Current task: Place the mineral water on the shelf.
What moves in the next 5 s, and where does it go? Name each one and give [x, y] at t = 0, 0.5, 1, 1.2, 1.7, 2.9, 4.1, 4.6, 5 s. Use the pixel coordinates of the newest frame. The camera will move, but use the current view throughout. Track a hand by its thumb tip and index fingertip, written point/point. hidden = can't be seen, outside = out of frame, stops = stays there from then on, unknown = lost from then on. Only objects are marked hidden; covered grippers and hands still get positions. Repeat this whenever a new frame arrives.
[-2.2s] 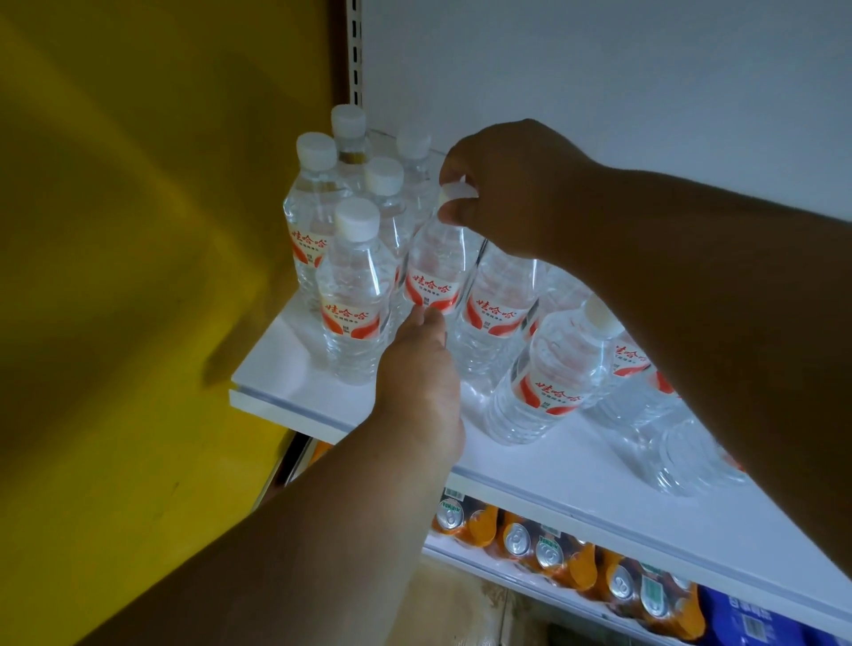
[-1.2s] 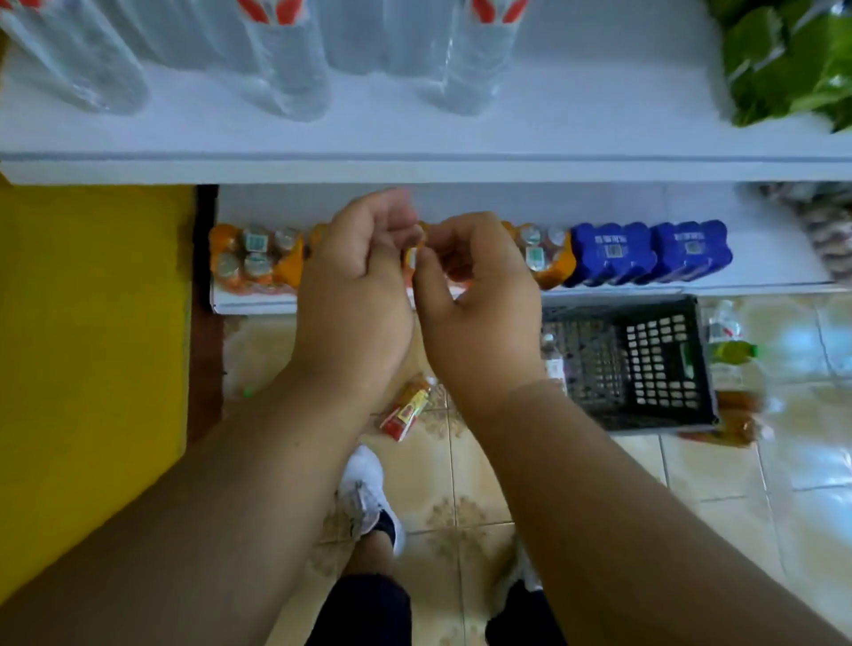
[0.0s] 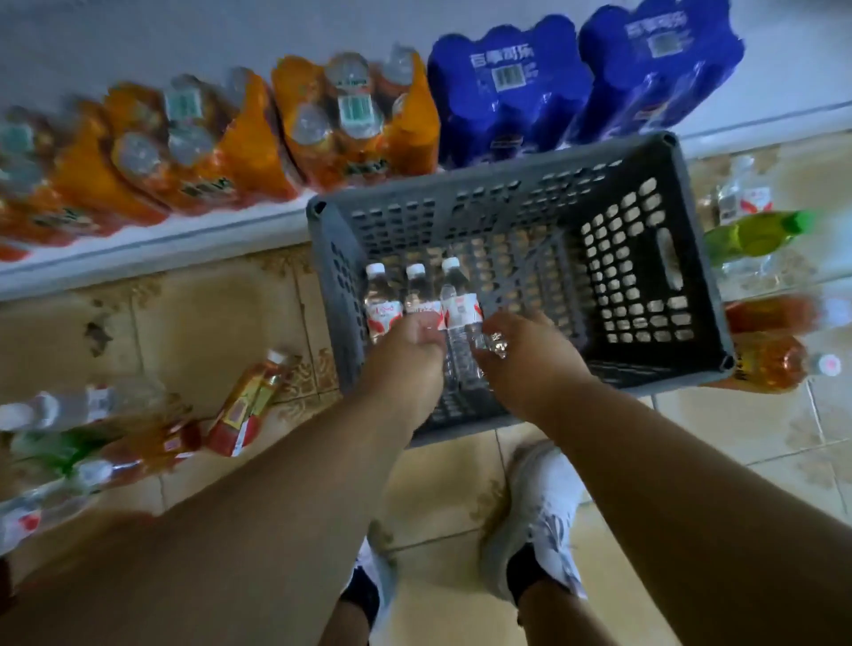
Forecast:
clear water bottle with red label: [422, 304] [422, 304] [456, 304] [459, 308] [437, 268] hidden hidden hidden hidden
clear water bottle with red label: [462, 320] [462, 320] [485, 310] [489, 303] [532, 266] hidden hidden hidden hidden
left hand: [435, 341]/[444, 313] [438, 332]/[427, 324] [453, 304]/[445, 308] [449, 277]/[455, 302] [452, 208]/[475, 273] unknown
right hand: [480, 354]/[478, 328] [495, 358]/[459, 328] [466, 290]/[480, 313] [478, 273]/[469, 308] [535, 201]/[454, 264] unknown

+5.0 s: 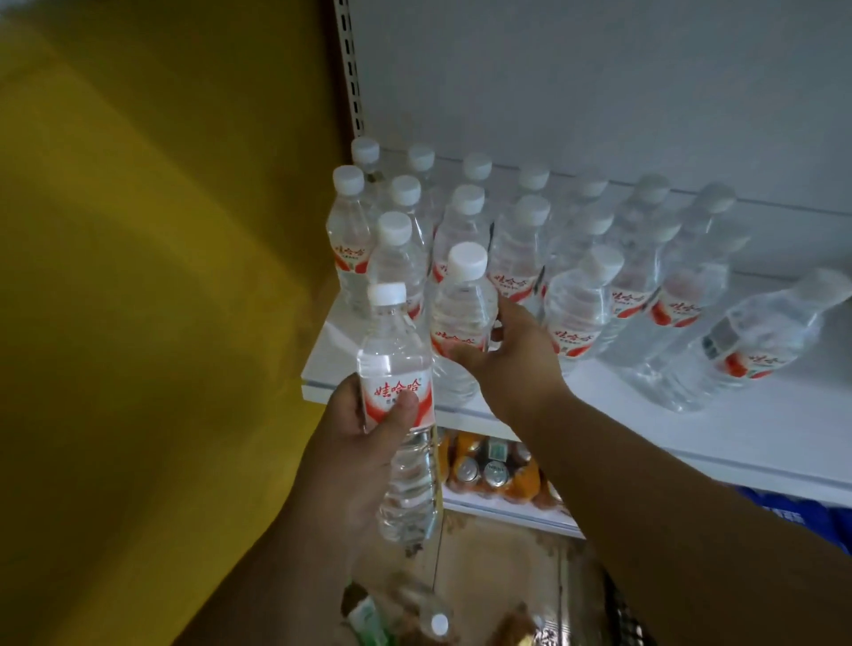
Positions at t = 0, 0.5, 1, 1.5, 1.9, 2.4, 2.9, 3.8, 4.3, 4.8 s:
clear water bottle with red label: [399, 406] [392, 389] [356, 389] [328, 331] [339, 295] [351, 281] [352, 281] [340, 284] stops
clear water bottle with red label: [461, 324] [461, 304] [445, 310] [445, 310] [445, 310] [445, 310] [445, 310] [445, 310] [458, 295] [454, 294]
left hand: [416, 395]/[406, 366] [408, 384]/[396, 355] [365, 383]/[357, 341] [325, 336]/[323, 301] [330, 310]/[320, 284] [339, 287]/[329, 277] [340, 285]/[329, 275] [417, 351]/[408, 345] [455, 351]/[463, 347] [447, 348]/[454, 342]
right hand: [435, 342]/[459, 301] [443, 330]/[467, 298] [336, 313]/[348, 294] [277, 265]/[286, 241] [293, 245]/[311, 223] [311, 231]/[327, 208] [313, 228]/[329, 207] [436, 165]/[437, 177] [450, 259]/[464, 241] [446, 251]/[464, 232]

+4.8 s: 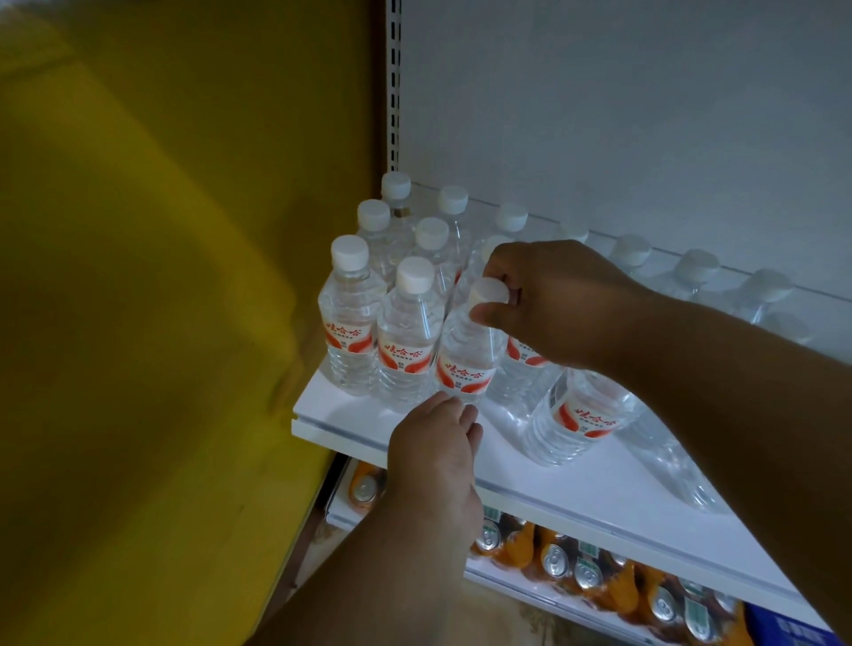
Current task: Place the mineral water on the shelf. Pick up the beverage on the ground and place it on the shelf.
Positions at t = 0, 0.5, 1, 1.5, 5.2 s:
left hand: [454, 406]/[463, 403] [479, 424]/[493, 401] outside outside unknown
right hand: [468, 305]/[490, 288] [489, 310]/[505, 272] outside outside unknown

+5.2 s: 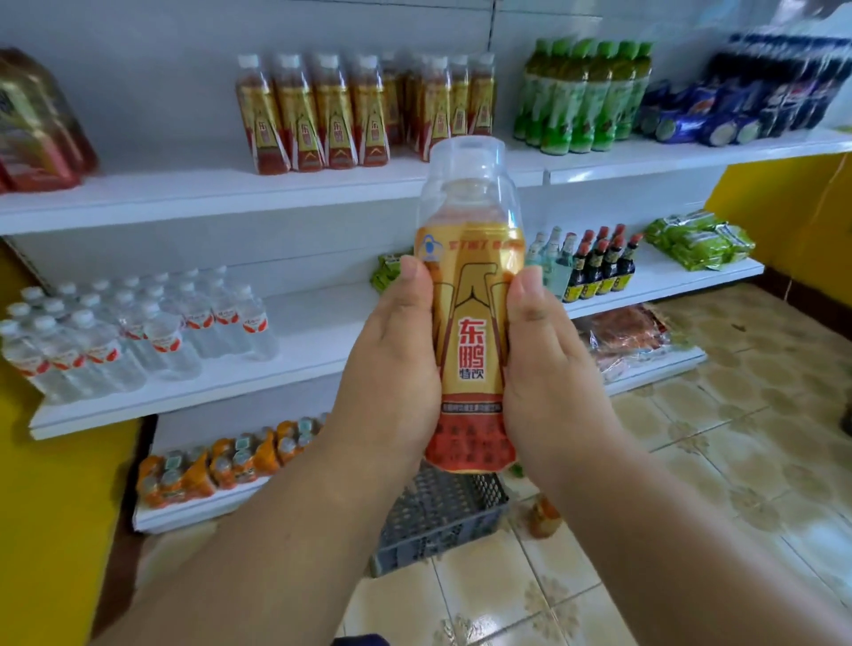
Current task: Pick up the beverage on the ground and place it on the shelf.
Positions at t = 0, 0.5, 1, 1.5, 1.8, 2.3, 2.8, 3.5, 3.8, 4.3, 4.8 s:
gold and red energy drink bottle: [470, 309] [424, 201] [420, 132] [436, 101] [431, 107] [415, 115] [412, 116] [405, 104] [401, 100] [397, 95] [395, 94]
right hand: [521, 279]/[463, 307] [458, 163]/[422, 210] [414, 171]/[428, 142] [433, 139]/[441, 118] [429, 135]/[435, 116] [413, 140]/[419, 124] [412, 136]/[421, 133] [394, 137]/[406, 123] [396, 133]/[405, 120] [400, 136]/[396, 121] [397, 135]/[396, 116]

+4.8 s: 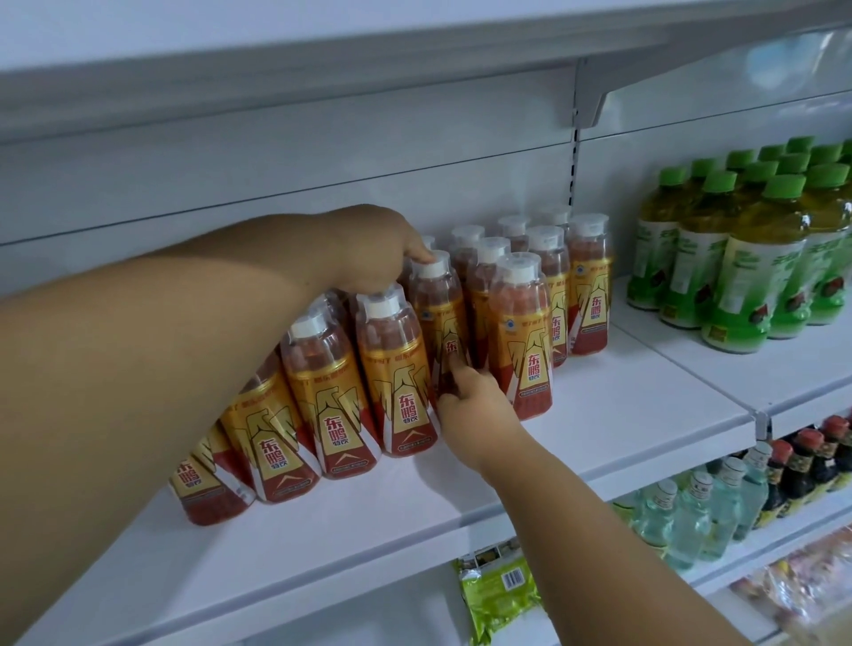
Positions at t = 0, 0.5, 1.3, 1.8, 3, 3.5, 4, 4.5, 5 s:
gold and red energy drink bottle: [441, 322] [439, 324] [448, 338] [448, 338] hidden hidden hidden hidden hidden
left hand: [370, 253]/[433, 245] [378, 258]/[432, 246] outside/[394, 620] unknown
right hand: [451, 393]/[445, 346] [455, 393]/[446, 350] [391, 619]/[370, 575] unknown

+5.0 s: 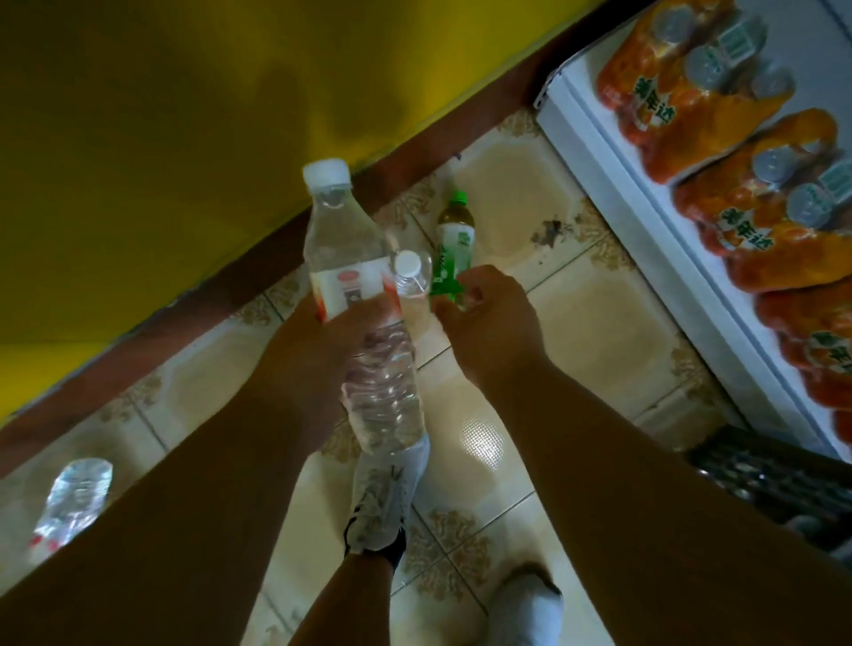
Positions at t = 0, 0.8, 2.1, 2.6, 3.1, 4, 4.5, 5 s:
left hand: [400, 309]/[396, 294] [374, 299]/[372, 304] unknown
right hand: [432, 296]/[453, 282] [385, 284]/[404, 254] unknown

